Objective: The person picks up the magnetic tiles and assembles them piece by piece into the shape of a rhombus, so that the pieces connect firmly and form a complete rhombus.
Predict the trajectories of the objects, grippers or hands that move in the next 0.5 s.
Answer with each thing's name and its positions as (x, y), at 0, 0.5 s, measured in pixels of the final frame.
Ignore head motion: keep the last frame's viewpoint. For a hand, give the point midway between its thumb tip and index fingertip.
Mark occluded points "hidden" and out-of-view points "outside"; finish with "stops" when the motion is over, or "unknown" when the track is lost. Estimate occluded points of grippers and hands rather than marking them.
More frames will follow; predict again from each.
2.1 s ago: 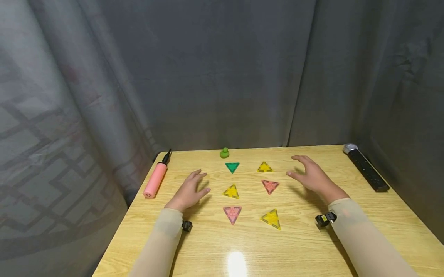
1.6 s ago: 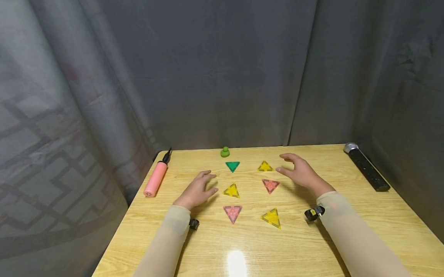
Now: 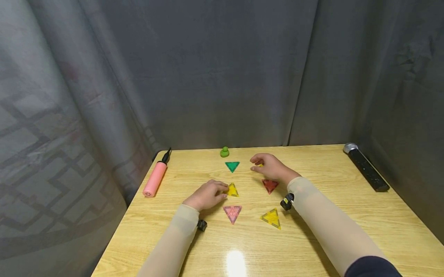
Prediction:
yellow triangular magnetic tile: (232, 191) (223, 188)
left hand: (230, 194) (221, 192)

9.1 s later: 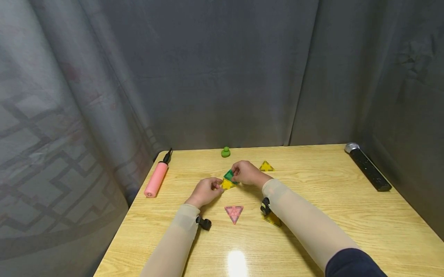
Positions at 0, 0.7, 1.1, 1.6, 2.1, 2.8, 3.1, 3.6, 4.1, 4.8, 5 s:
yellow triangular magnetic tile: (227, 185) (227, 184) (228, 185) (229, 184) (231, 183) (236, 182) stops
left hand: (225, 187) (225, 188) (225, 188) (225, 189) (226, 191) (236, 209) (239, 214) (241, 219) (240, 218) stops
right hand: (234, 179) (236, 185) (238, 184) (239, 182) (241, 181) (247, 179) stops

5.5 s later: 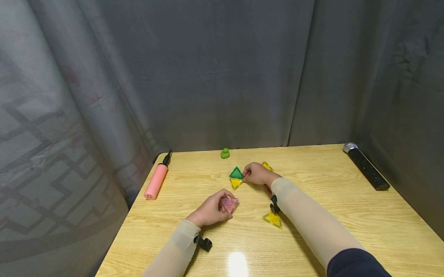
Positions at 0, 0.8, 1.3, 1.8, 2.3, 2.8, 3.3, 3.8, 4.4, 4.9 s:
pink triangular magnetic tile: (229, 204) (224, 194) (220, 186) (217, 181) (216, 178) (216, 177) (217, 177) (218, 178) stops
left hand: (236, 210) (230, 195) (222, 187) (218, 184) (217, 181) (217, 180) (218, 180) (220, 181) (222, 182) (224, 182)

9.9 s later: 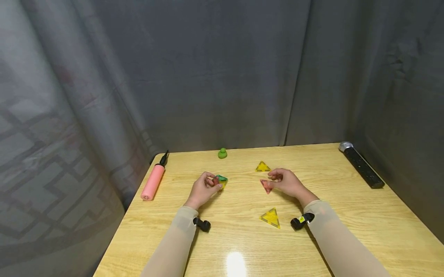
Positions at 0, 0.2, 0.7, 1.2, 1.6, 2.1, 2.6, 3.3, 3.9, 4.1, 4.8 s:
reddish-pink triangular magnetic tile: (267, 185) (267, 185) (270, 185) (274, 183) (277, 179) (281, 175) (287, 168) (292, 166) stops
left hand: (220, 183) (220, 183) (220, 183) (220, 182) (219, 178) (224, 176) (244, 186) (267, 212) (274, 224) stops
right hand: (271, 181) (271, 182) (274, 184) (277, 185) (281, 180) (288, 171) (295, 165) (303, 162) stops

